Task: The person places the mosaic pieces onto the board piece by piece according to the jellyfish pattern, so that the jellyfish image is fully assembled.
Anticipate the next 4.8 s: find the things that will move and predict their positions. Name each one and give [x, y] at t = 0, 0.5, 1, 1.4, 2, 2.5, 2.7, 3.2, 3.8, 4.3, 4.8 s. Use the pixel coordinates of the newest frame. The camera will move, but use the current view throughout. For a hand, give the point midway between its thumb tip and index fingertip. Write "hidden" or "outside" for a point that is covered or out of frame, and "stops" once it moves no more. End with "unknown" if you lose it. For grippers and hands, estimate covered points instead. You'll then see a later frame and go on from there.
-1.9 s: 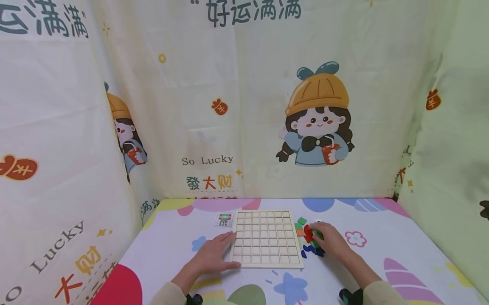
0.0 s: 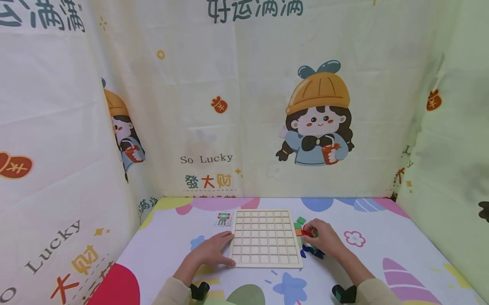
red quarter-circle mosaic piece: [305, 232] [300, 231] [294, 229] [289, 227] [285, 225] [281, 221] stops
right hand: [304, 237] [300, 235] [293, 233] [287, 231] [282, 228] [280, 227] [280, 225] [279, 224] [277, 223] [289, 225] [311, 228]

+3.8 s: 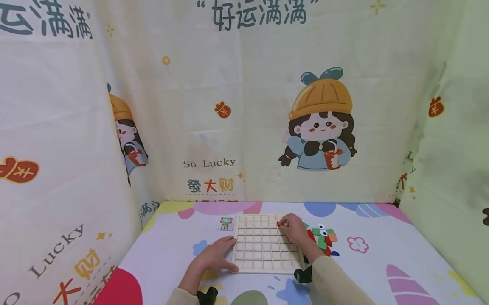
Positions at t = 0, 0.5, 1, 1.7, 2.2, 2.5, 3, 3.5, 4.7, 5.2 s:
green square mosaic piece: hidden hidden hidden [316, 233] [316, 234] [315, 233] [307, 233] [292, 232] hidden [275, 226]
right hand: [280, 228] [292, 230] [314, 233] [317, 236] [316, 237] [316, 237] [306, 235] [292, 235] unknown

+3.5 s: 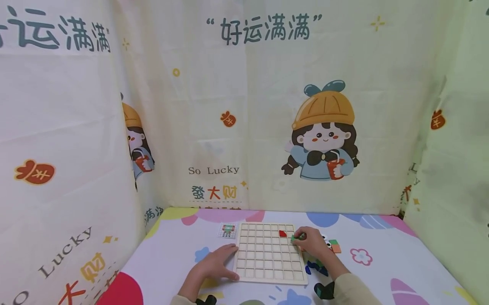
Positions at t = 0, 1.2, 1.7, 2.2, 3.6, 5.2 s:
green square mosaic piece: [294, 240] hidden [277, 233] stops
green square mosaic piece: hidden hidden hidden hidden [304, 235] [266, 234]

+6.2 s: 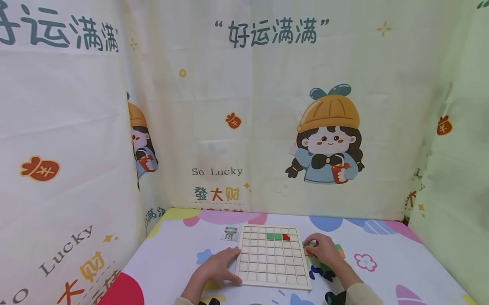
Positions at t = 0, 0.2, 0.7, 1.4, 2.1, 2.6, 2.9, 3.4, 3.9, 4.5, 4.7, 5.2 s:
green square mosaic piece: [306, 244] [306, 244] [307, 244] [308, 244] [287, 238] [270, 236] [262, 236] stops
right hand: [307, 249] [311, 249] [311, 247] [309, 250] [288, 242] [272, 240] [264, 240] [267, 240] [294, 241] [317, 250] stops

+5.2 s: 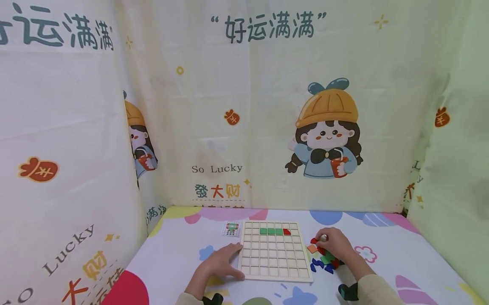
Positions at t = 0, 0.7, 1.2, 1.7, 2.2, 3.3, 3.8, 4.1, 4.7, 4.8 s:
red quarter-circle mosaic piece: [314, 241] [311, 239] [294, 235] [285, 233] [280, 233] [254, 232] stops
right hand: [316, 245] [313, 243] [297, 239] [288, 237] [283, 236] [257, 234] [258, 234] [266, 234] [296, 235] [302, 236]

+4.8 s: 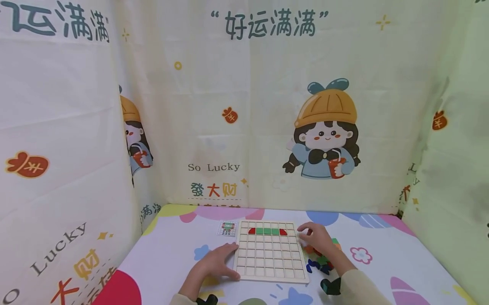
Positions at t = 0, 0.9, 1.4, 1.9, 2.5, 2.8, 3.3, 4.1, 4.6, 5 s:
orange square mosaic piece: [337, 248] [336, 247] [336, 248] [328, 245] [298, 243] [290, 242] [284, 239] stops
right hand: [299, 236] [337, 250] [338, 253] [329, 250] [298, 247] [291, 246] [286, 243] [298, 242] [319, 241] [322, 241]

